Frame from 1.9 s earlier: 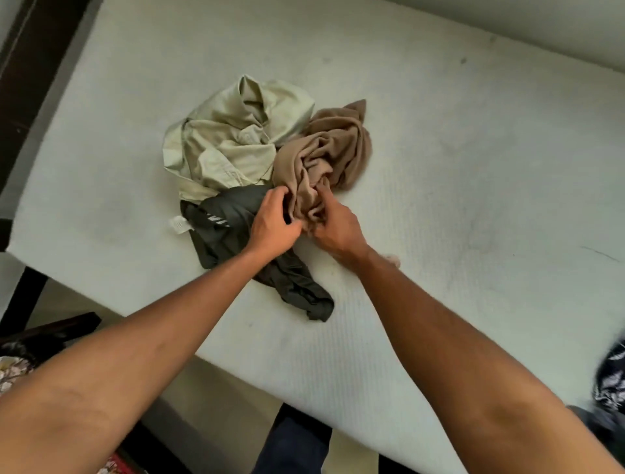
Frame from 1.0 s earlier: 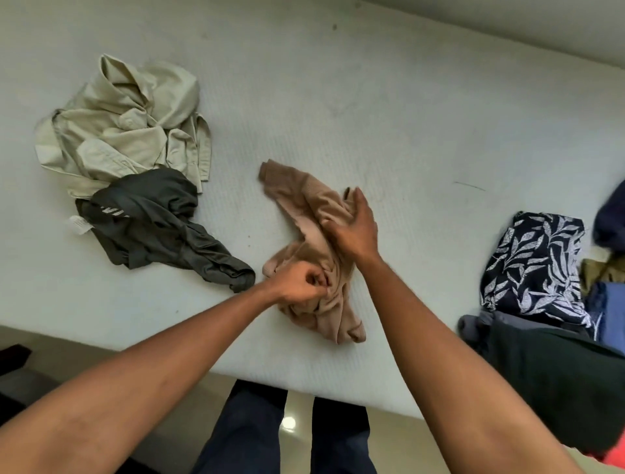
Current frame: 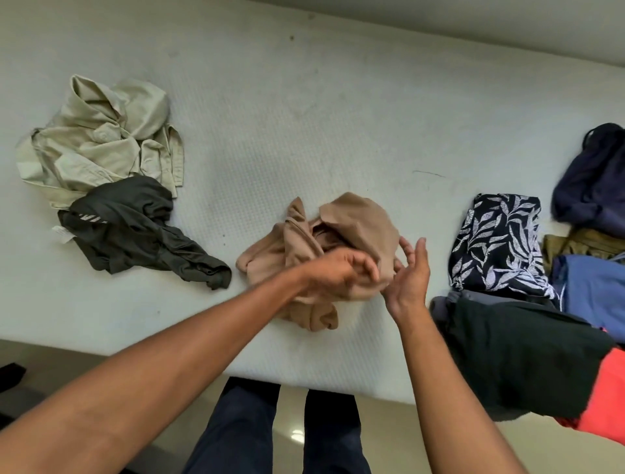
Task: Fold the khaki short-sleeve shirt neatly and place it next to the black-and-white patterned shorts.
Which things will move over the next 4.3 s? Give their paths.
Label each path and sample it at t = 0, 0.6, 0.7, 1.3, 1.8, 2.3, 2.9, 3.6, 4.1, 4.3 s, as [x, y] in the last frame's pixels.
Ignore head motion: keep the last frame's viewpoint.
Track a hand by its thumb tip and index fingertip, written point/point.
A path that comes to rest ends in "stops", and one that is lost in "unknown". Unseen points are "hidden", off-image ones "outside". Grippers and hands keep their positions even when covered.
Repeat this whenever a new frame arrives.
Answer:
khaki short-sleeve shirt: [322, 244] [337, 276] [335, 285] [336, 289] [351, 276] [357, 229] [345, 173] [349, 183] [358, 189] [358, 196]
left hand: [351, 288]/[376, 285] [344, 348]/[331, 336] [364, 358]/[344, 350] [341, 252]/[328, 217] [355, 223]/[354, 218] [273, 169]/[284, 161] [283, 218]/[262, 192] [318, 251]/[305, 227] [327, 284]/[323, 281] [327, 297]/[333, 288]
right hand: [411, 239]/[388, 239] [412, 309]/[408, 294] [410, 312]/[408, 303] [356, 288]/[391, 260] [431, 268]/[432, 251] [474, 180]/[472, 171] [320, 215]/[332, 188] [408, 259]/[411, 250] [368, 259]/[357, 227] [400, 292]/[398, 277]

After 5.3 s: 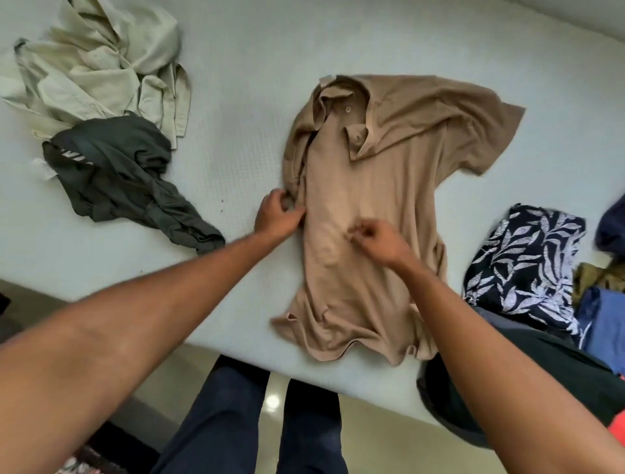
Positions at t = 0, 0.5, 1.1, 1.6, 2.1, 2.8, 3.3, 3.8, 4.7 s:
khaki short-sleeve shirt: [371, 205] [367, 201] [352, 207] [350, 222] [357, 217] [370, 205] [354, 210] [361, 215] [310, 185]
left hand: [305, 203]/[295, 203] [256, 162]/[255, 170] [244, 195]/[243, 166] [327, 205]/[337, 193] [450, 120]/[457, 101] [501, 58]/[514, 54] [377, 87]/[390, 91] [227, 145]/[219, 128] [180, 91]/[180, 99]
right hand: [345, 236]/[344, 239] [280, 313]/[304, 290] [282, 319]/[296, 301] [352, 283]/[362, 270] [438, 284]/[456, 249] [519, 134]/[536, 111] [423, 162]/[421, 153] [296, 194]/[288, 190] [265, 38]/[261, 33]

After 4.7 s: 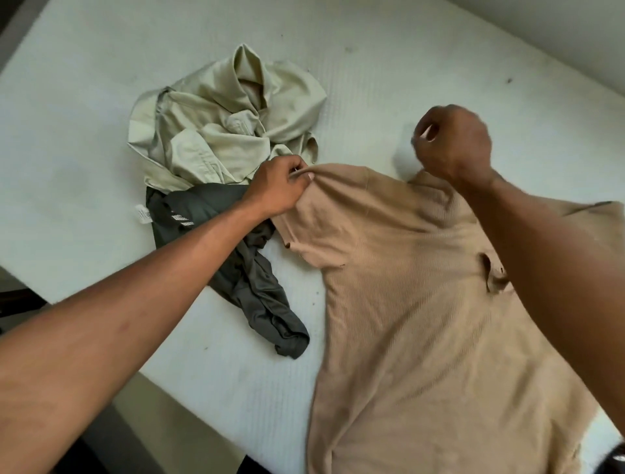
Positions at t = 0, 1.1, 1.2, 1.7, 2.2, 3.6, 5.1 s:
khaki short-sleeve shirt: [439, 323] [446, 307] [442, 315] [448, 333] [460, 359] [554, 414] [525, 374]
left hand: [311, 173]/[308, 182] [307, 163]/[308, 161] [322, 169]/[321, 163] [340, 250]/[331, 246] [424, 286]/[413, 284] [558, 282]/[574, 289] outside
right hand: [420, 139]/[416, 131] [418, 160]/[411, 138] [374, 181]/[364, 140] [387, 201]/[377, 197] [467, 238]/[457, 223] outside outside

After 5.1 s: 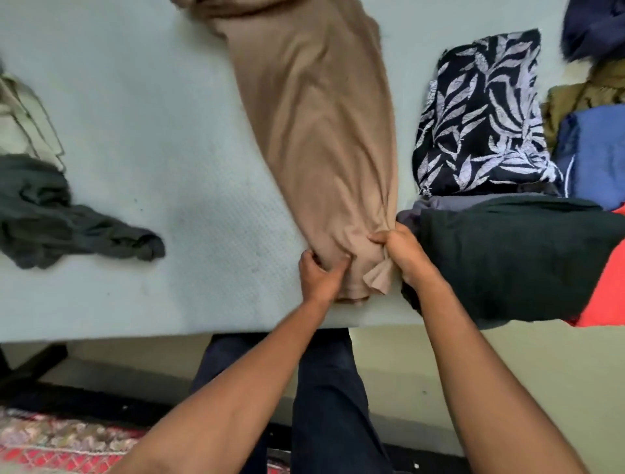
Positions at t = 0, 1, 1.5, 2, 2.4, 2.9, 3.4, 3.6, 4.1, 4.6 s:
khaki short-sleeve shirt: [322, 137] [250, 264] [238, 167] [272, 138] [262, 130] [243, 220] [259, 197] [266, 199] [264, 200] [276, 195]
left hand: [349, 252]/[326, 251] [212, 348]/[207, 315] [172, 75]/[181, 80] [269, 245]/[270, 200] [251, 207]/[269, 194] [222, 194]/[229, 203] [265, 196]/[266, 161] [271, 205]/[265, 168] [263, 222]/[260, 183] [256, 223]/[271, 180]
right hand: [367, 239]/[368, 228] [284, 341]/[309, 313] [332, 77]/[313, 95] [312, 238]/[293, 191] [311, 209]/[313, 204] [305, 202]/[305, 202] [277, 193]/[284, 167] [283, 199]/[298, 169] [277, 225]/[289, 187] [303, 236]/[291, 188]

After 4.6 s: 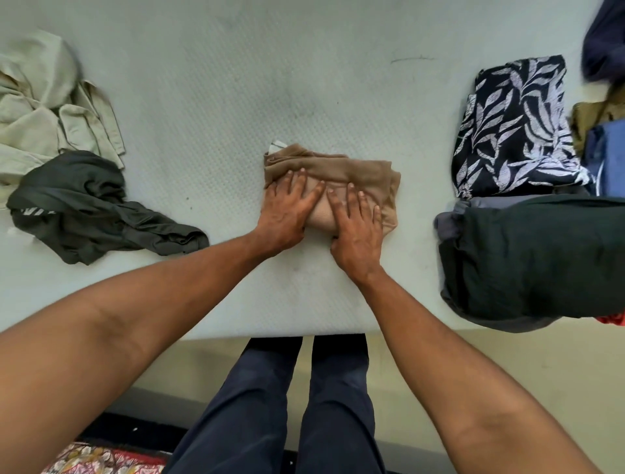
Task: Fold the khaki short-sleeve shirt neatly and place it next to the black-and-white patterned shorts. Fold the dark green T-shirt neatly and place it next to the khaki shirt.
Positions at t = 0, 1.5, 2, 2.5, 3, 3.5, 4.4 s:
khaki short-sleeve shirt: [332, 191] outside outside outside outside outside hidden
left hand: [300, 224]/[316, 184] outside outside outside outside [398, 163]/[400, 157] [110, 230]/[101, 199]
right hand: [345, 237]/[336, 191] outside outside outside outside [493, 183]/[493, 176] [141, 229]/[134, 227]

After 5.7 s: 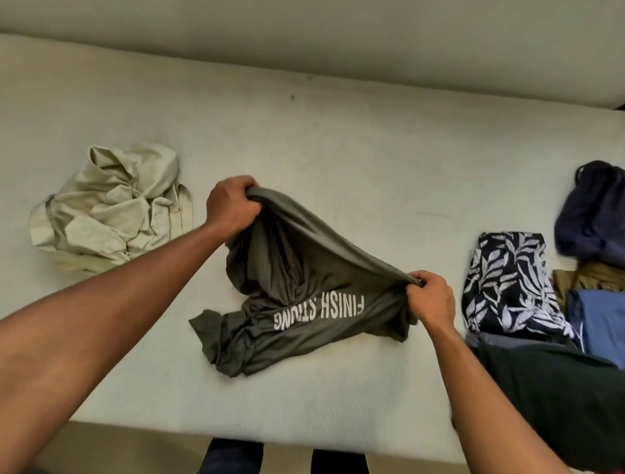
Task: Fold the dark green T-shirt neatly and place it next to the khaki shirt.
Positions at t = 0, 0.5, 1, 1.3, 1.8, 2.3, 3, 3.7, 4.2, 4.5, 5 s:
dark green T-shirt: [303, 288] [293, 249] [290, 251] [298, 239] [314, 241] [317, 250] [308, 247] [263, 305] [202, 340] [231, 312] [280, 286]
left hand: [255, 204]/[261, 198] [278, 244]/[269, 231] [261, 238]/[256, 247] [208, 198]/[210, 195] [251, 325]/[242, 322] [221, 279]/[212, 273] [261, 295]/[258, 299] [219, 344]/[220, 355] [218, 324]/[202, 318] [247, 359]/[249, 354] [204, 333]/[201, 314]
right hand: [413, 291]/[404, 281] [331, 239]/[348, 220] [342, 245]/[351, 234] [403, 228]/[407, 222] [376, 327]/[392, 323] [423, 330]/[431, 314] [358, 314]/[361, 303] [263, 385]/[248, 371] [212, 301]/[205, 304] [269, 208]/[262, 203] [373, 297]/[375, 287]

